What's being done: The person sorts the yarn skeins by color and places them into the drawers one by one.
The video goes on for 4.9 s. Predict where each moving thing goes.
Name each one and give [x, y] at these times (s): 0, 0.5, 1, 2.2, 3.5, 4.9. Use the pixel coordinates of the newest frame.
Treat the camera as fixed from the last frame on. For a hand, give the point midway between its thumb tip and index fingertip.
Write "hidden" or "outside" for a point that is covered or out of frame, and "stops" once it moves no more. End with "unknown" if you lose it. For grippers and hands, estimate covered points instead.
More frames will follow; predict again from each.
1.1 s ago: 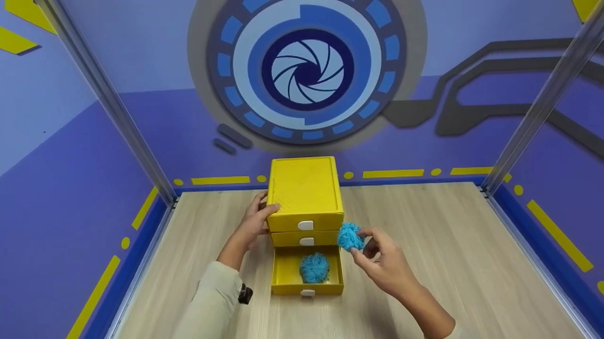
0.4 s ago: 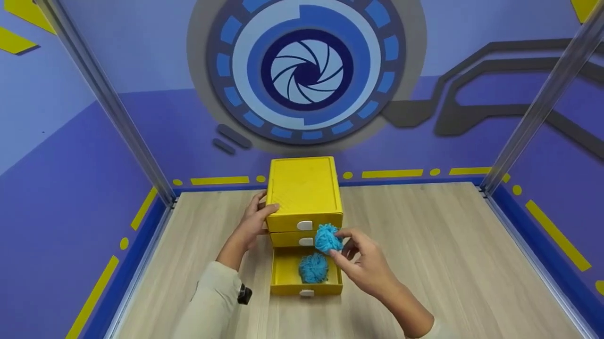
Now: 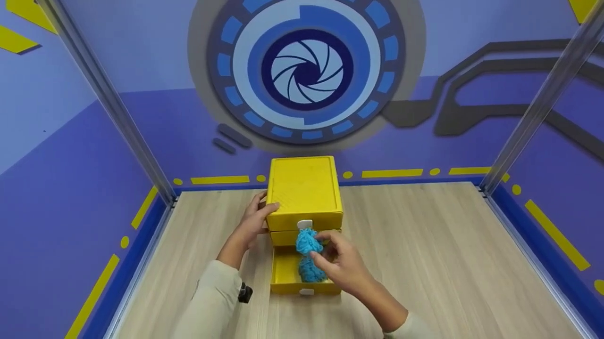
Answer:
small blue yarn skein: [309, 243] [292, 252] [287, 268] [289, 272] [294, 261] [294, 261]
right hand: [315, 250] [298, 258] [292, 271] [293, 267] [326, 286] [313, 299]

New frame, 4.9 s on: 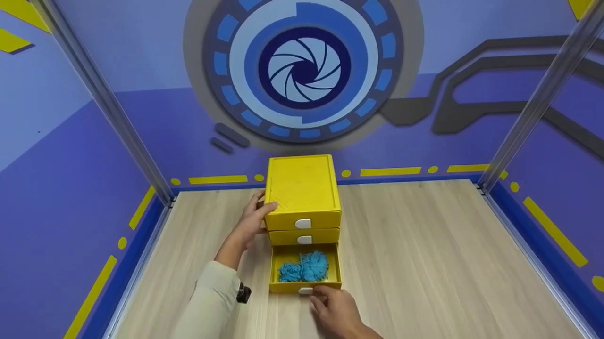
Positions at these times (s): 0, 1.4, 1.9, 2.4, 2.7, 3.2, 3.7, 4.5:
yellow drawer with white handle: [305, 274] [306, 265] [305, 261] [304, 256] stops
left hand: [276, 199] [277, 199] [276, 198] [276, 199] [276, 199] [276, 199] [276, 198] [259, 217]
right hand: [312, 298] [315, 283] [314, 275] [314, 264] [314, 260] [315, 256] [315, 256] [344, 273]

